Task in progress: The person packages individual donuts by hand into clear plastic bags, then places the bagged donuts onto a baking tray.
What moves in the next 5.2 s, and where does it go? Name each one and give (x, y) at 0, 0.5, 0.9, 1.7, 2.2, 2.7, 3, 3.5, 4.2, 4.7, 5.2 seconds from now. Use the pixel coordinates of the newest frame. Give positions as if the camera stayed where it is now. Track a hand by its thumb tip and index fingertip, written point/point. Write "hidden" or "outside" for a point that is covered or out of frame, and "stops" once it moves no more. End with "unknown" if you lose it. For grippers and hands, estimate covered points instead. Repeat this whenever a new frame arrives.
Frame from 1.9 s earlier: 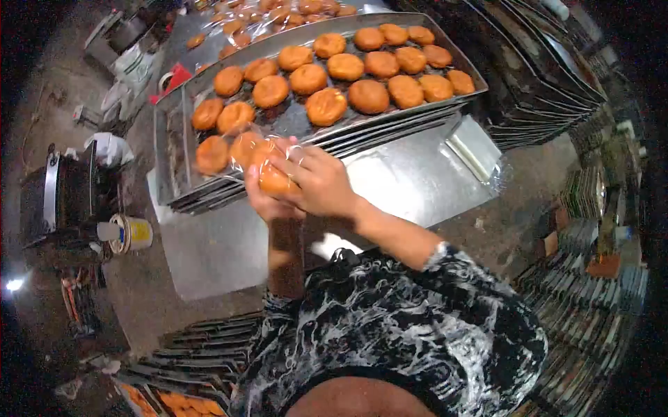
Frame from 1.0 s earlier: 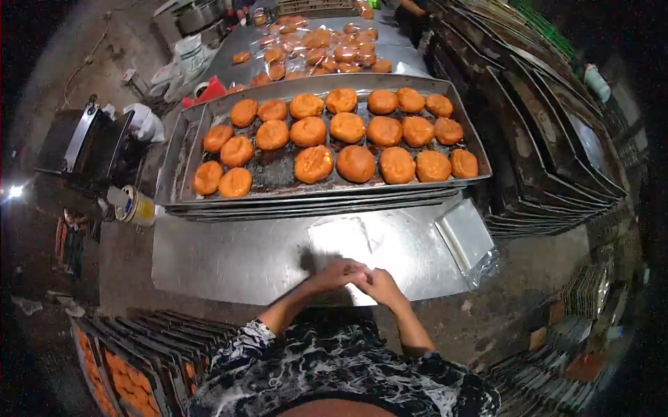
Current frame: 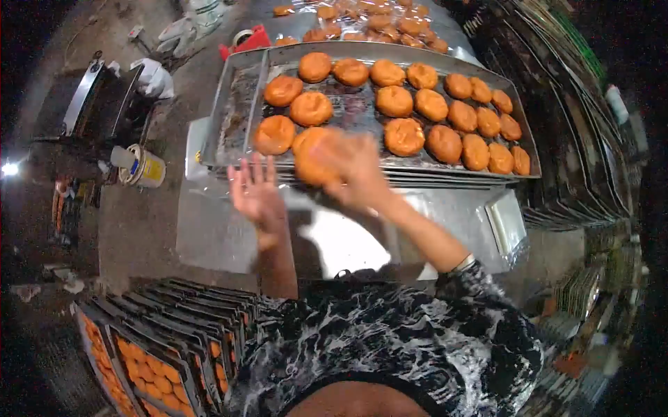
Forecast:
golden donut: (318, 160) (357, 165) hidden hidden hidden hidden hidden hidden hidden hidden hidden
golden cracked donut: (404, 137) (404, 137) (404, 137) (404, 137) (309, 175) (341, 170) hidden hidden hidden hidden hidden
golden donut: (500, 158) (500, 158) (500, 158) (500, 158) (500, 158) (500, 158) (500, 158) (500, 158) (428, 143) (267, 192) (267, 193)
clear plastic bag: (254, 172) (369, 180) hidden hidden hidden hidden hidden hidden hidden hidden hidden
clear plastic bag: hidden hidden (397, 236) (331, 183) (275, 157) (335, 174) hidden hidden hidden hidden hidden
clear plastic bag: hidden hidden hidden hidden hidden hidden hidden (357, 249) (237, 180) (237, 169) (267, 183)
left hand: (238, 178)/(233, 163) (379, 205)/(381, 195) (384, 242)/(386, 241) (336, 189)/(343, 174) (268, 166)/(265, 147) (346, 196)/(353, 195) (367, 238)/(368, 232) (361, 251)/(363, 250) (230, 182)/(236, 168) (222, 172)/(227, 154) (264, 193)/(284, 181)
right hand: (328, 178)/(317, 146) (380, 189)/(387, 169) (399, 242)/(397, 244) (366, 205)/(347, 192) (317, 200)/(328, 150) (361, 188)/(366, 173) (332, 118)/(339, 91) (363, 255)/(365, 245) (407, 153)/(416, 137) (281, 199)/(278, 156) (282, 201)/(315, 175)

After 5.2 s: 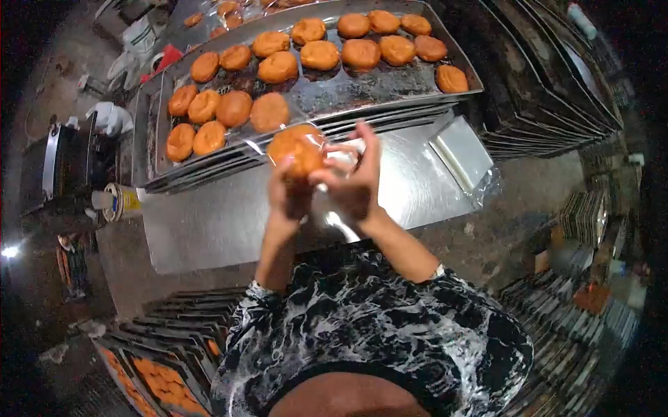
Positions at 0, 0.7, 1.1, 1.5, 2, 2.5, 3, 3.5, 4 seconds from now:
golden donut: (269, 113) (269, 113) (269, 113) (269, 113) (301, 155) hidden hidden hidden hidden
golden donut: (430, 48) (430, 48) (430, 48) (430, 48) (430, 48) (430, 48) (430, 48) (444, 51) (329, 129)
clear plastic bag: hidden (328, 195) (332, 201) (205, 171) (287, 136) hidden hidden hidden hidden
clear plastic bag: hidden hidden hidden hidden hidden hidden (375, 189) (309, 120) (315, 115)
left hand: (290, 156)/(304, 142) (329, 203)/(333, 201) (348, 201)/(347, 196) (200, 168)/(206, 156) (268, 149)/(280, 127) (362, 211)/(358, 199) (383, 195)/(380, 190) (296, 118)/(291, 109) (291, 133)/(292, 110)
right hand: (314, 159)/(345, 120) (331, 220)/(327, 205) (350, 189)/(344, 184) (284, 119)/(303, 94) (293, 150)/(317, 117) (336, 91)/(334, 64) (380, 203)/(374, 194) (444, 70)/(443, 42) (347, 147)/(335, 128)

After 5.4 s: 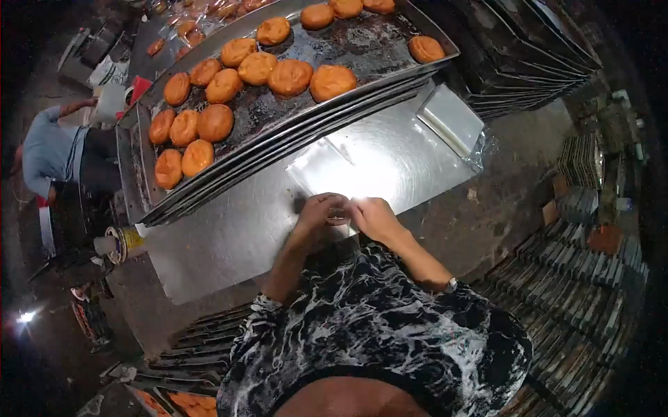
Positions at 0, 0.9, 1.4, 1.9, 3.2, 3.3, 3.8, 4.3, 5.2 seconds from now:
golden donut: (290, 77) (290, 77) (252, 91) (221, 167) hidden hidden hidden hidden hidden
golden donut: (379, 4) (379, 4) (379, 4) (379, 4) (379, 4) (379, 4) (355, 19) (251, 130) hidden
golden donut: (347, 6) (347, 6) (347, 6) (347, 6) (347, 6) (347, 6) (329, 19) (311, 51) (311, 51)
golden donut: (316, 16) (316, 16) (316, 16) (316, 16) (316, 16) (316, 16) (295, 20) (288, 16) (288, 16)
clear plastic bag: (340, 213) (293, 113) (172, 200) (207, 158) hidden hidden hidden hidden hidden
clear plastic bag: hidden hidden hidden hidden (367, 101) (313, 117) (216, 173) (237, 124) hidden
left hand: (341, 198)/(347, 199) (298, 158)/(290, 151) (162, 207)/(164, 190) (222, 174)/(239, 149) (349, 149)/(334, 136) (323, 119)/(311, 104) (207, 169)/(199, 162) (241, 136)/(252, 118) (349, 188)/(350, 188)
right hand: (351, 207)/(357, 207) (317, 118)/(289, 114) (259, 107)/(247, 89) (251, 194)/(247, 159) (396, 111)/(368, 99) (363, 120)/(335, 113) (355, 28)/(353, 16) (264, 161)/(262, 104) (358, 196)/(360, 198)

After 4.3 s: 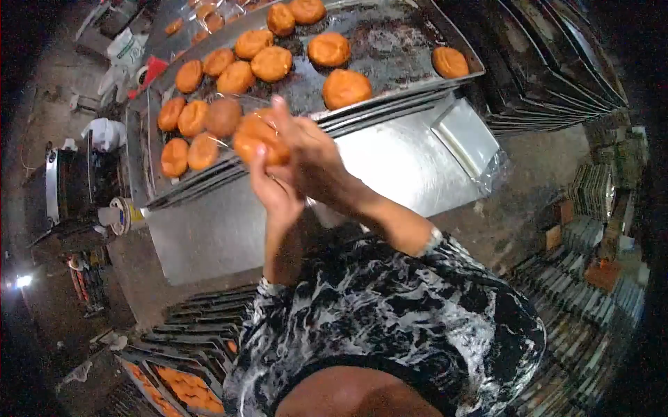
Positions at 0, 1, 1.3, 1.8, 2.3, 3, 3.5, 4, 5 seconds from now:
golden donut: (347, 90) (347, 90) (347, 90) (315, 88) (241, 141) hidden hidden hidden hidden
golden donut: (450, 63) (450, 63) (450, 63) (450, 63) (450, 63) (450, 63) (450, 63) (450, 59) (349, 44)
clear plastic bag: hidden (361, 193) (330, 116) (204, 156) (217, 130) hidden hidden hidden hidden
clear plastic bag: hidden hidden hidden hidden hidden (327, 215) (342, 198) (263, 130) (358, 37)
left hand: (252, 146)/(264, 124) (355, 193)/(356, 192) (339, 183)/(329, 164) (196, 165)/(201, 146) (246, 155)/(255, 128) (326, 205)/(330, 200) (341, 202)/(341, 195) (257, 135)/(258, 122) (375, 191)/(376, 178)
right hand: (274, 172)/(274, 119) (363, 202)/(364, 203) (369, 131)/(335, 123) (310, 106)/(329, 81) (265, 147)/(272, 105) (336, 229)/(335, 222) (350, 200)/(347, 191) (412, 62)/(439, 47) (358, 26)/(360, 20)

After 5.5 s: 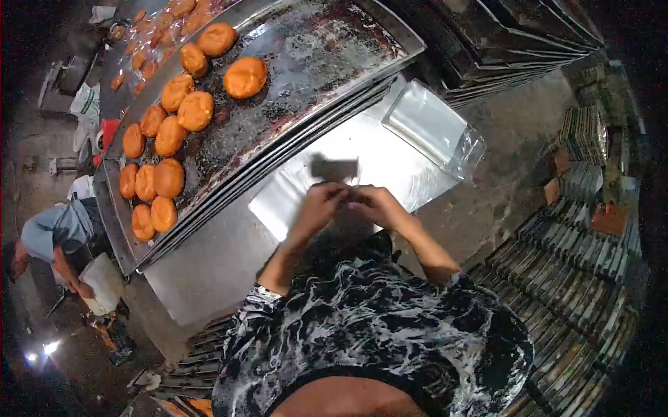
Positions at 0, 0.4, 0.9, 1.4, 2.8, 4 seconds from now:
smooth brown donut: (168, 178) (168, 178) (168, 178) (168, 178) (168, 178) (225, 139)
golden donut: (245, 77) (245, 77) (250, 71) (185, 208) hidden hidden
clear plastic bag: (344, 195) (326, 156) (185, 212) (186, 192) hidden hidden
clear plastic bag: hidden hidden hidden hidden (215, 165) (235, 125)
left hand: (344, 190)/(347, 189) (332, 191)/(331, 180) (168, 227)/(164, 211) (205, 195)/(223, 169) (254, 226)/(236, 214) (309, 227)/(306, 217)
right hand: (357, 208)/(352, 194) (339, 148)/(314, 143) (252, 84)/(250, 63) (230, 207)/(217, 177) (249, 180)/(234, 174) (227, 111)/(232, 91)

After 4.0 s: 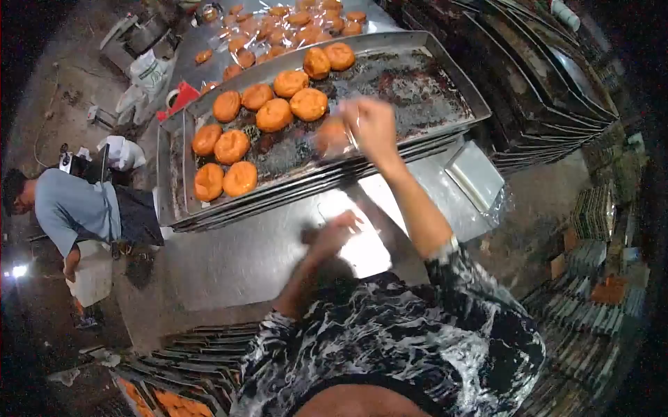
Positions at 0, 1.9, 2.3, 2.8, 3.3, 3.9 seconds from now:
golden donut: (239, 178) (282, 202) (291, 198) (306, 122) hidden hidden
clear plastic bag: hidden (232, 184) (258, 164) (299, 127) hidden hidden
clear plastic bag: hidden hidden hidden hidden (367, 233) (261, 190)
left hand: (360, 237)/(358, 229) (228, 197)/(222, 176) (276, 206)/(275, 172) (377, 258)/(376, 246) (376, 239)/(377, 236) (267, 188)/(273, 176)
right hand: (339, 117)/(343, 104) (286, 207)/(294, 182) (299, 192)/(317, 155) (283, 104)/(284, 93) (372, 250)/(375, 246) (289, 194)/(277, 191)

